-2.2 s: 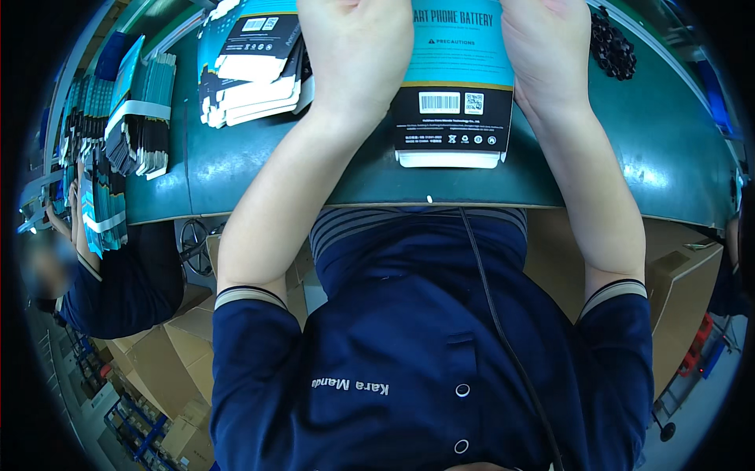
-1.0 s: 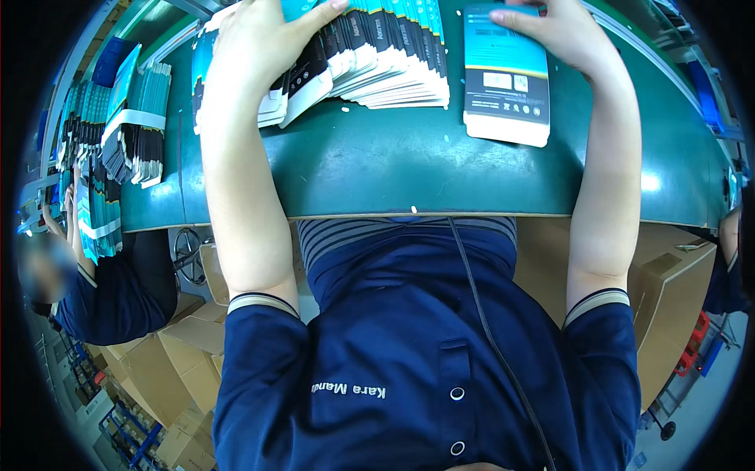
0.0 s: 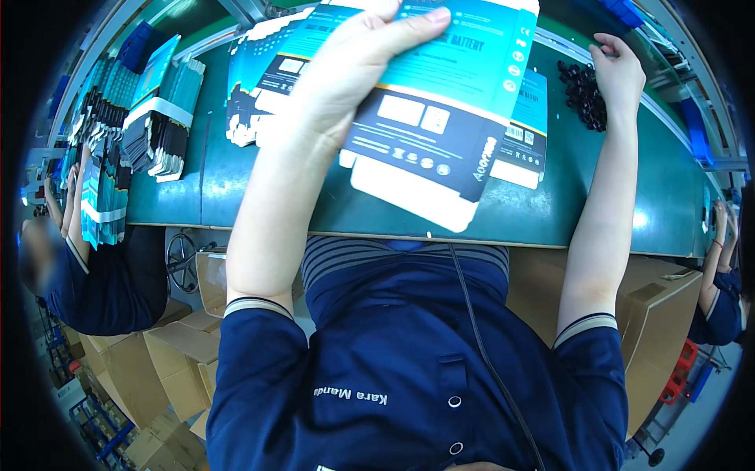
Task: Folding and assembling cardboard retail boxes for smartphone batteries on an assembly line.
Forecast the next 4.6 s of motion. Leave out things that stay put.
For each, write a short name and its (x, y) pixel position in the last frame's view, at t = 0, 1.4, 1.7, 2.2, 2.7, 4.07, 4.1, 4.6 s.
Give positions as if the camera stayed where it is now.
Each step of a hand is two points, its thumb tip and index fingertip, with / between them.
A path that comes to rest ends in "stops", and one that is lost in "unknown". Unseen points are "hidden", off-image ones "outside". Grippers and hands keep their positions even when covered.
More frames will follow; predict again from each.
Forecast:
teal and black battery box: (431, 100) (473, 109) (476, 106) (470, 112) (480, 109) (414, 60) (413, 60) (426, 50)
left hand: outside/(452, 8) (490, 75)/(495, 60) (495, 78)/(499, 59) (491, 80)/(495, 62) (483, 45)/(496, 37) outside/(468, 7) outside/(459, 1) outside
right hand: (592, 45)/(598, 35) (507, 35)/(526, 28) (515, 36)/(539, 37) (508, 42)/(537, 54) (530, 33)/(513, 10) (523, 22)/(505, 9) (518, 21)/(493, 17) (462, 42)/(455, 54)

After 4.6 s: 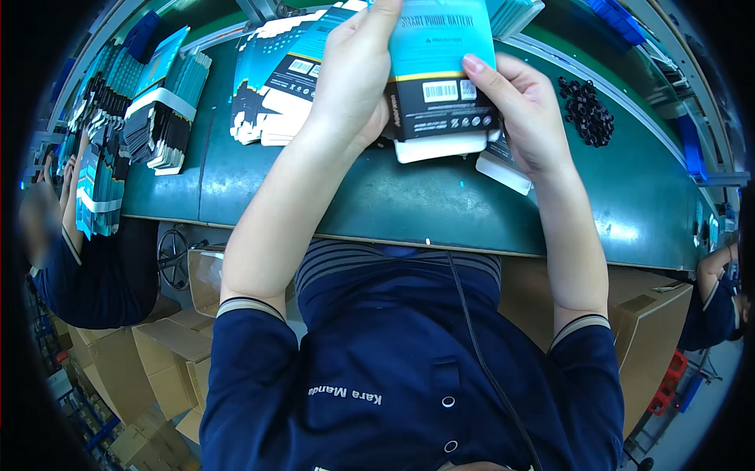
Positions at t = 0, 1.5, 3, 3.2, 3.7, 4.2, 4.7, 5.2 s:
teal and black battery box: (440, 61) (467, 136) (533, 128) stops
teal and black battery box: (304, 61) (304, 61) (432, 70) (457, 101) (474, 123) (479, 132) (484, 146) (494, 148)
small black plastic hang hook: hidden hidden (565, 37) (519, 44) (503, 53) (504, 56) hidden hidden
left hand: outside/(428, 1) (467, 47)/(452, 48) (427, 20)/(433, 10) (464, 54)/(464, 36) (481, 61)/(479, 43) (501, 86)/(502, 68) (487, 103)/(494, 59) (485, 65)/(499, 51)
right hand: (474, 56)/(465, 67) (503, 55)/(518, 69) (570, 49)/(568, 27) (539, 59)/(533, 32) (516, 65)/(513, 36) (509, 61)/(526, 35) (502, 70)/(516, 58) (520, 67)/(508, 39)

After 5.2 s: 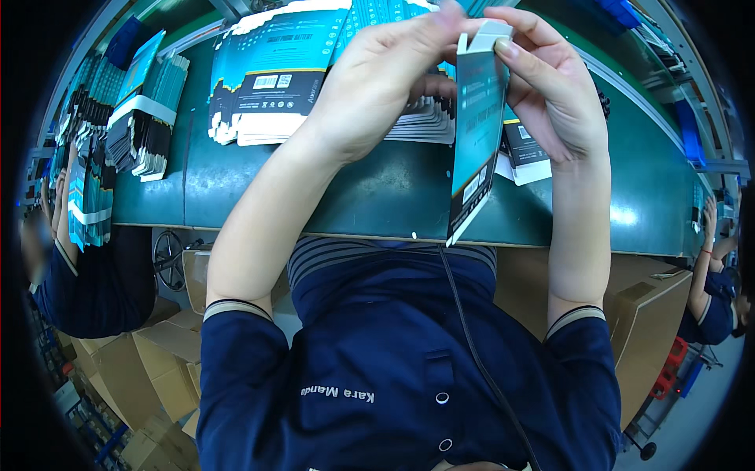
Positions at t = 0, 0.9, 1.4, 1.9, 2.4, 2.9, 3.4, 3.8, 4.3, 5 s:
teal and black battery box: (478, 135) (486, 158) (454, 102) (417, 54) (426, 44) (451, 85) (450, 104) (451, 116) (494, 85) (502, 126)
small black plastic hang hook: hidden hidden hidden hidden hidden hidden (465, 24) (460, 40) hidden hidden
left hand: (465, 45)/(480, 30) (464, 98)/(458, 77) (471, 39)/(466, 56) outside outside (422, 12)/outside (422, 7)/outside (420, 28)/(409, 17) outside (343, 45)/(275, 8)
right hand: (505, 46)/(491, 17) (486, 86)/(481, 66) (541, 35)/(530, 13) (501, 25)/(472, 26) (459, 43)/(438, 66) (501, 17)/outside (521, 29)/(493, 19) (500, 38)/(503, 38) (513, 26)/(504, 14) (555, 76)/(559, 69)

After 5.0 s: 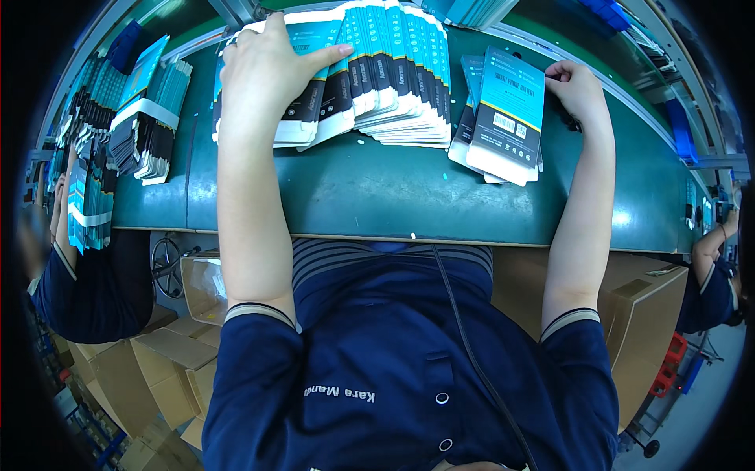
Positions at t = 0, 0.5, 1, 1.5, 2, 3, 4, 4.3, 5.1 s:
teal and black battery box: (297, 73) (335, 65) (444, 123) (440, 127) (439, 129) (429, 137) (453, 162) (439, 152) (403, 113)
small black plastic hang hook: hidden (576, 38) (475, 47) (476, 51) (477, 49) hidden hidden hidden hidden
left hand: (346, 54)/(280, 16) outside (467, 76)/(460, 65) (463, 80)/(457, 72) (461, 81)/(456, 74) (467, 88)/(489, 52) (465, 72)/(434, 74) (447, 44)/(440, 60) outside
right hand: (547, 82)/(551, 75) (582, 39)/(575, 29) (485, 53)/(483, 36) (487, 54)/(504, 40) (486, 54)/(501, 46) (502, 53)/(495, 23) (485, 64)/(473, 39) (496, 54)/(482, 32) (473, 49)/(456, 78)

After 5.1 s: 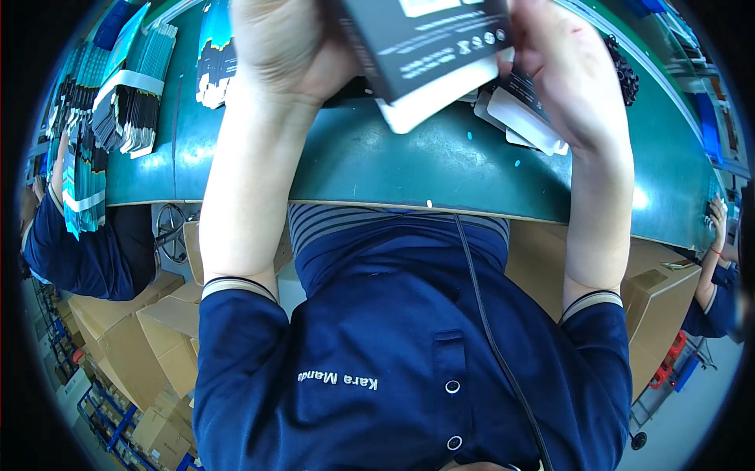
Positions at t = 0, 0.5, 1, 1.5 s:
teal and black battery box: (427, 29) (454, 34) (497, 65) (482, 77)
right hand: outside/(490, 18) outside outside outside

